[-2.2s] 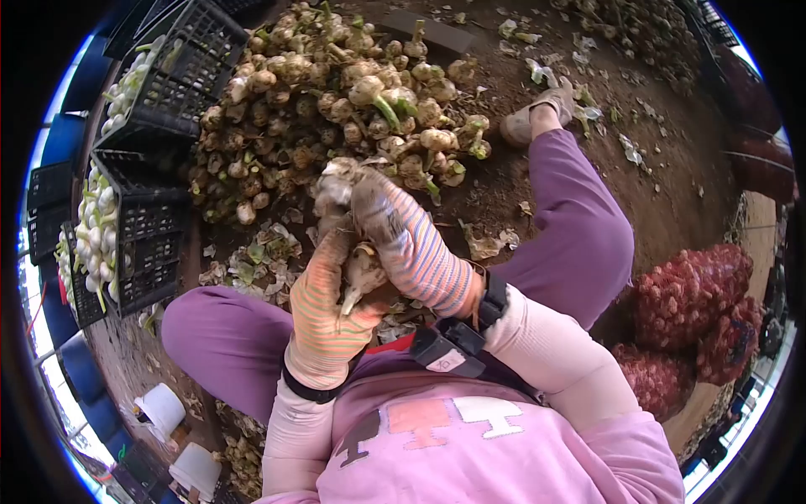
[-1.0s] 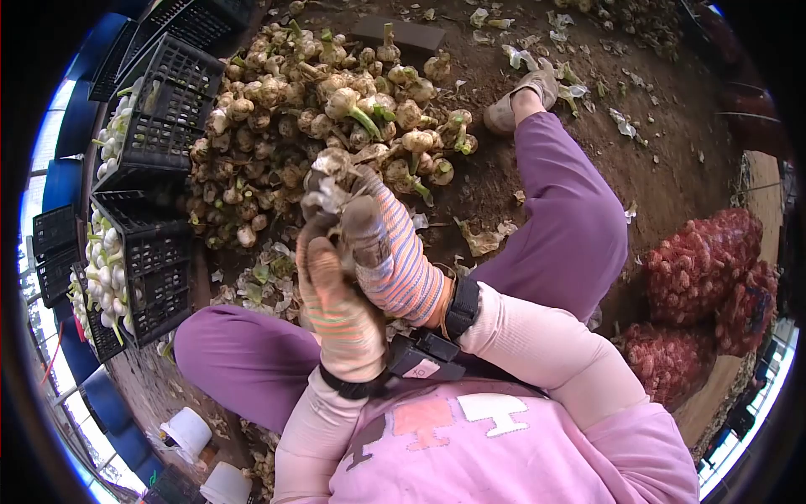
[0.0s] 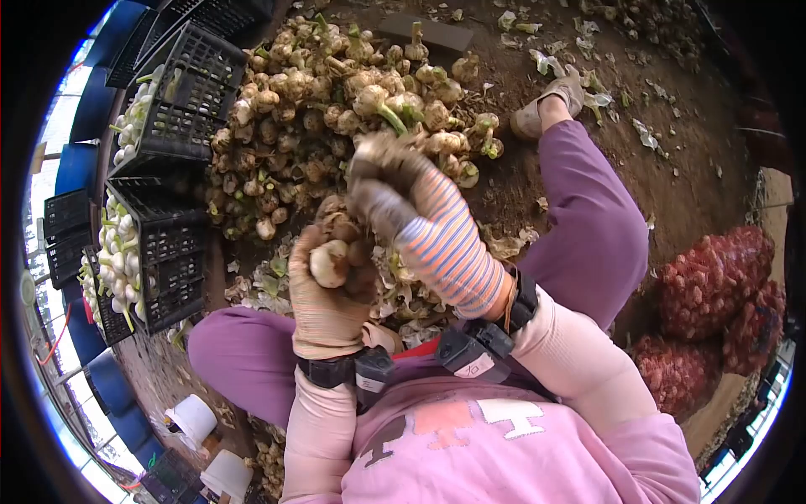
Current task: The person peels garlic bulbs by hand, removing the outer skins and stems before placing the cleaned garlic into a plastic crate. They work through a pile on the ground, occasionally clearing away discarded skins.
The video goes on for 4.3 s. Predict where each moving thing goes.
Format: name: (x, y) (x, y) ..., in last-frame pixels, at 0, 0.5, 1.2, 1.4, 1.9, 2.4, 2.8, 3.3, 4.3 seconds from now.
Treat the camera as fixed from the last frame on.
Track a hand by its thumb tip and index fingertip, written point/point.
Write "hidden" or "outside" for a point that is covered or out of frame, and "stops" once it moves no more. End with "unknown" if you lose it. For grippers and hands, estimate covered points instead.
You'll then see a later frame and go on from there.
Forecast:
large garlic bulb with thick green stem: (370, 101) (370, 101) (370, 101) (370, 101) (370, 101) (370, 96) (411, 207) (312, 286) (252, 275)
left hand: (308, 236)/(335, 223) (266, 62)/(299, 48) (492, 242)/(477, 222) (486, 249)/(468, 237) (381, 176)/(380, 162) (377, 114)/(379, 85) (423, 240)/(393, 144) (257, 280)/(334, 240) (215, 271)/(244, 231)
right hand: (381, 183)/(366, 155) (413, 172)/(412, 136) (495, 221)/(389, 199) (484, 235)/(386, 219) (516, 144)/(483, 143) (444, 151)/(448, 131) (449, 153)/(409, 162) (380, 253)/(343, 240) (427, 302)/(401, 306)

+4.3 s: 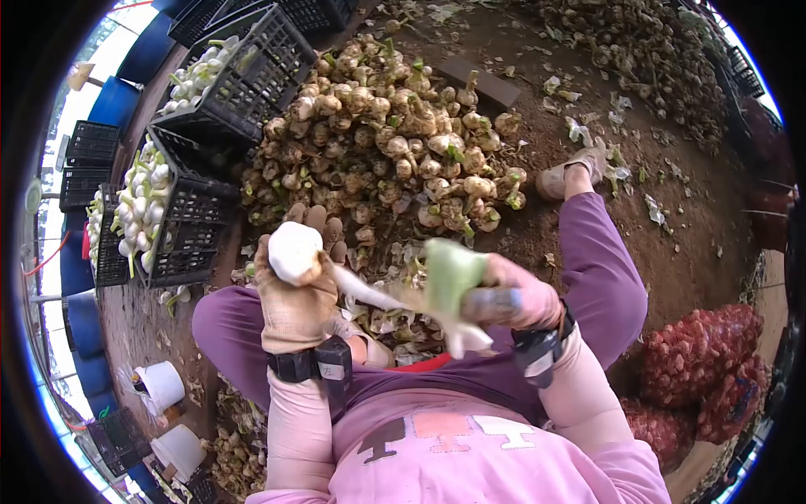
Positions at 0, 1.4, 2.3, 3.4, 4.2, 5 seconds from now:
garlic bulb with stem: hidden hidden (408, 263) (392, 253) (372, 286) (373, 275)
left hand: (262, 238)/(299, 211) (312, 146)/(315, 120) (428, 294)/(423, 220) (388, 240)/(391, 202) (340, 276)/(369, 234) (357, 265)/(358, 213)
right hand: (461, 301)/(434, 304) (428, 314)/(424, 300) (429, 240)/(407, 250) (425, 252)/(413, 244) (435, 247)/(435, 225) (420, 239)/(405, 219)

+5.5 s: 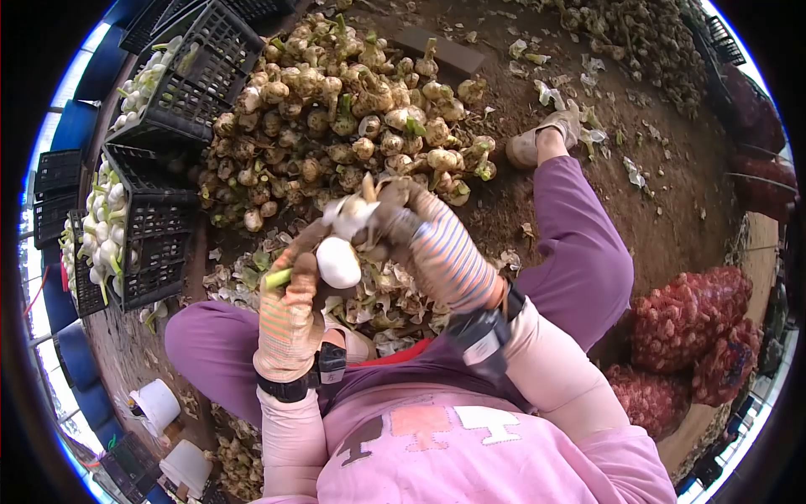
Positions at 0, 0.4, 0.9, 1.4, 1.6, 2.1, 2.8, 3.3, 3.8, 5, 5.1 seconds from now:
garlic bulb with stem: (336, 262) (193, 222) hidden hidden hidden hidden hidden hidden hidden hidden hidden
garlic bulb with stem: hidden hidden hidden (394, 95) (406, 162) (394, 241) (368, 230) (328, 222) (276, 235) hidden hidden
left hand: (300, 260)/(308, 233) (171, 236)/(178, 216) (178, 61)/(183, 53) (381, 96)/(399, 74) (402, 153)/(427, 111) (399, 261)/(394, 193) (378, 238)/(369, 202) (264, 215)/(305, 196) (233, 241)/(251, 231) (354, 150)/(358, 130) (341, 155)/(348, 132)
right hand: (382, 208)/(377, 203) (381, 277)/(370, 258) (362, 314)/(377, 283) (414, 197)/(429, 171) (405, 194)/(439, 161) (429, 213)/(406, 211) (419, 247)/(385, 225) (394, 299)/(378, 292) (367, 271)/(356, 218) (402, 279)/(400, 257) (388, 251)/(399, 228)

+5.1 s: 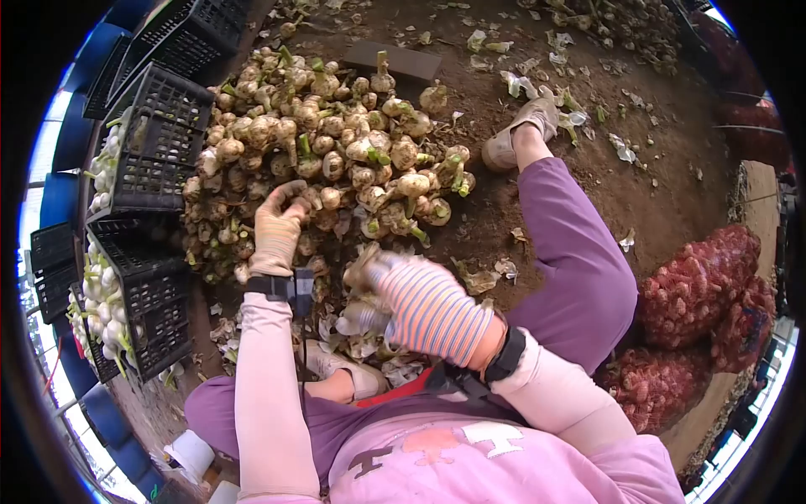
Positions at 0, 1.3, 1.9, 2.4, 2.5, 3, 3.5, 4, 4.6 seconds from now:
garlic bulb with thin stem: (302, 202) (328, 375) (325, 360) (320, 333) (318, 348) (337, 320) (341, 316) (279, 296) (317, 313)
left hand: (307, 206)/(308, 181) (345, 382)/(319, 340) (339, 362)/(280, 310) (328, 338)/(300, 281) (366, 371)/(277, 293) (342, 326)/(324, 300) (347, 322)/(341, 300) (285, 315)/(264, 289) (278, 326)/(280, 305)
right hand: (362, 316)/(371, 286) (339, 351)/(326, 364) (344, 324)/(321, 312) (340, 321)/(329, 311) (346, 330)/(334, 318) (369, 310)/(355, 273) (375, 317)/(356, 280) (356, 351)/(347, 339) (325, 326)/(329, 322)

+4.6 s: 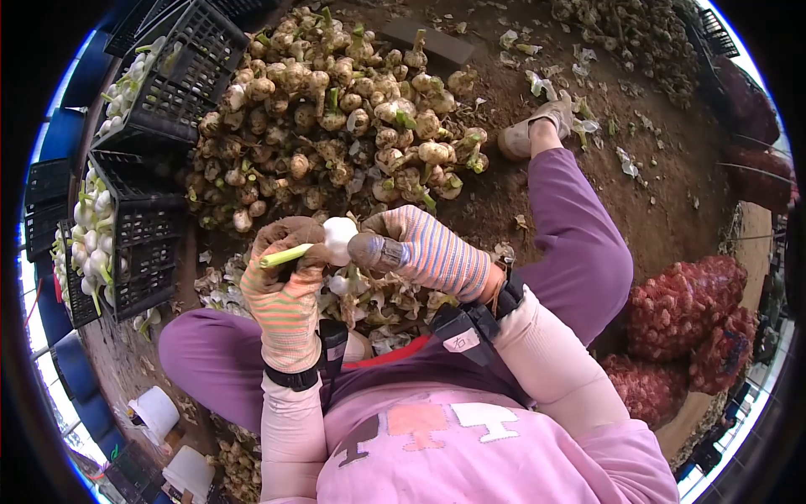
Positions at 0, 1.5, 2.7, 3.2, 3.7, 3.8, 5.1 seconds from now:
garlic bulb with green stem: hidden hidden (349, 272) (366, 262) (353, 259) (359, 261) (346, 262)
left hand: (291, 249)/(297, 229) (279, 113)/(285, 90) (365, 284)/(357, 239) (383, 274)/(342, 218) (380, 267)/(336, 219) (374, 269)/(351, 226) (344, 300)/(329, 217)
right hand: (350, 246)/(346, 253) (359, 285)/(345, 258) (390, 273)/(367, 269) (388, 236)/(362, 222) (386, 245)/(361, 199) (385, 250)/(363, 203) (374, 268)/(364, 247)

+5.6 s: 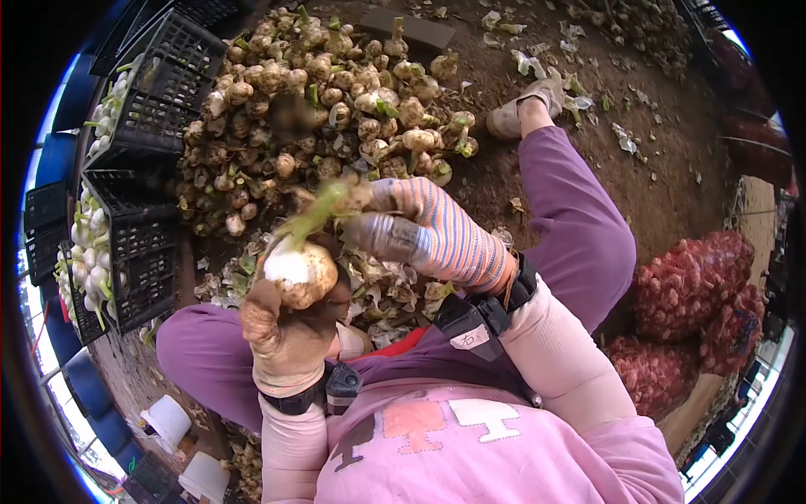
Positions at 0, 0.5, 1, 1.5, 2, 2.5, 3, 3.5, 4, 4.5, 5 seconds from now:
garlic bulb with green stem: (300, 272) (298, 257) (320, 265) (282, 256) (297, 255) (318, 253) (308, 241) (274, 254) (312, 269) (294, 255) (279, 255)
left hand: (248, 289)/(289, 231) (327, 278)/(288, 219) (349, 290)/(326, 229) (288, 274)/(266, 219) (310, 270)/(277, 222) (320, 268)/(300, 212) (295, 245)/(283, 205) (253, 266)/(239, 219) (299, 268)/(299, 240) (261, 262)/(265, 230) (251, 271)/(251, 235)
right hand: (354, 238)/(342, 235) (341, 238)/(327, 222) (344, 270)/(334, 270) (336, 226)/(323, 200) (364, 189)/(354, 162) (342, 226)/(338, 213) (329, 235)/(316, 218) (365, 263)/(354, 231) (340, 291)/(363, 259) (321, 263)/(321, 243) (341, 215)/(335, 181)

